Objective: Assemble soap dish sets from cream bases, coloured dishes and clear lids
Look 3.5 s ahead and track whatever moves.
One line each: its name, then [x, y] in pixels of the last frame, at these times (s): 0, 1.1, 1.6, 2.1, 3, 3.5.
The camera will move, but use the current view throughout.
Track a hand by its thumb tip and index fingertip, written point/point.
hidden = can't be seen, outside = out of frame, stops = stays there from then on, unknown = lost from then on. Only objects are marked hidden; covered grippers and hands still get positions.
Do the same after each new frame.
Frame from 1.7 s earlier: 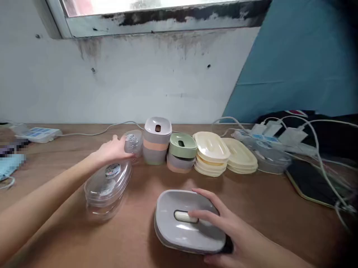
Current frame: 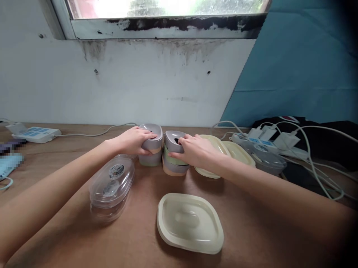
stack of small cream bases: [211, 153] [211, 153] [211, 153] [208, 155] [201, 154] [201, 154]
stack of large cream bases: [239, 155] [239, 155] [239, 155] [239, 155] [233, 157] [226, 157]
left hand: [150, 153]/[158, 139] [148, 147]/[150, 132] [129, 137]/[129, 135] [127, 138]/[127, 135] stops
right hand: [169, 153]/[181, 150] [172, 164]/[177, 140] [197, 217]/[188, 184] [206, 173]/[204, 158] [233, 160]/[235, 152] [227, 158]/[228, 151]

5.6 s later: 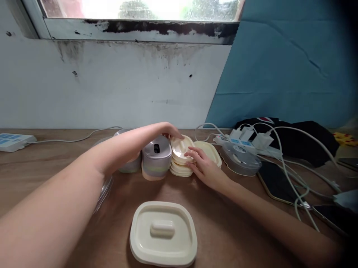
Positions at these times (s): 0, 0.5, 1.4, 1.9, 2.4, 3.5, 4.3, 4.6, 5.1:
cream soap dish base: [163, 232] [163, 232] [158, 217] [212, 146] [208, 152] stops
grey soap dish: [242, 160] [237, 160] [207, 190] [171, 226] [173, 224] [167, 221] [165, 213] [166, 211] [171, 133]
clear lid with sticker: [242, 155] [235, 155] [206, 184] [170, 219] [171, 217] [87, 188] [84, 188] stops
cream soap dish base: hidden hidden hidden hidden hidden [161, 215] [158, 238] [172, 248] [166, 229]
right hand: [188, 162]/[184, 157] [224, 154]/[238, 149] [196, 224]/[180, 211] [223, 157]/[216, 158] [216, 166]/[210, 157] [180, 248]/[162, 217] [172, 243]/[161, 215] [169, 239]/[170, 222] [166, 151]/[176, 145]

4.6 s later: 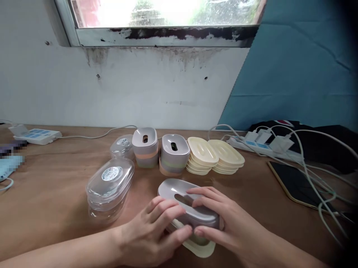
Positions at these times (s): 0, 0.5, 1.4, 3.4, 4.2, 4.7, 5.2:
grey soap dish: [187, 203] [193, 131] [177, 142] stops
cream soap dish base: [195, 237] [187, 219] [189, 220] [225, 148] stops
left hand: [172, 234]/[188, 225] [181, 246]/[188, 233] [179, 238]/[185, 218] [179, 224]/[180, 186] [181, 128]/[173, 120] [175, 141]/[170, 139] [176, 140]/[171, 143]
right hand: [193, 227]/[192, 214] [189, 147]/[196, 143] [177, 162]/[176, 145] [218, 152]/[217, 149] [183, 173]/[181, 171] [187, 169]/[186, 165] [188, 168]/[186, 163]

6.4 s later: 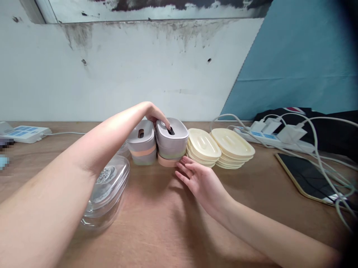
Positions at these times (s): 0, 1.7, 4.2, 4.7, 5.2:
clear lid with sticker: [109, 179] [97, 183] stops
left hand: [169, 132]/[168, 134] [100, 197]/[81, 165] unknown
right hand: [185, 164]/[184, 155] [112, 242]/[113, 181] unknown

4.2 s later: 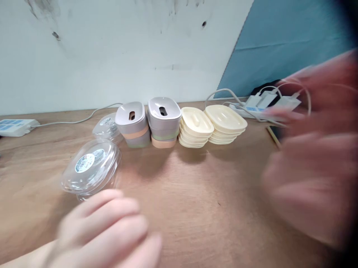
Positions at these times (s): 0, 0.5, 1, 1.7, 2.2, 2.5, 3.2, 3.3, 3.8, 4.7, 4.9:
cream soap dish base: [225, 118] [225, 118] [225, 118] [225, 118] [225, 118] [223, 118] [174, 175] stops

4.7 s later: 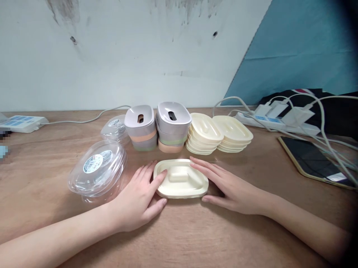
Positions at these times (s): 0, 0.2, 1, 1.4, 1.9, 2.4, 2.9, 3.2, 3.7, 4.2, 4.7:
grey soap dish: [173, 115] [173, 115] [176, 115] [178, 102] [168, 166] [169, 168] [179, 178] [182, 175] [184, 178] stops
cream soap dish base: [181, 178] [182, 179] [181, 178] [181, 178] [188, 180] [191, 183] [196, 191] [193, 194] [185, 197] [184, 198] [183, 197]
left hand: [164, 199]/[169, 173] [163, 199]/[165, 171] [185, 129]/[176, 124] [185, 122]/[182, 113] [162, 194]/[170, 185] [162, 199]/[172, 182] [166, 206]/[182, 193] [162, 201]/[178, 187] [163, 202]/[177, 181] [162, 199]/[174, 180] [161, 199]/[174, 179]
right hand: [202, 195]/[188, 163] [201, 196]/[189, 163] [200, 196]/[187, 164] [200, 196]/[188, 165] [204, 197]/[191, 162] [205, 199]/[192, 158] [206, 202]/[195, 163] [205, 198]/[199, 175] [204, 195]/[197, 162] [204, 195]/[197, 165] [204, 199]/[195, 160]

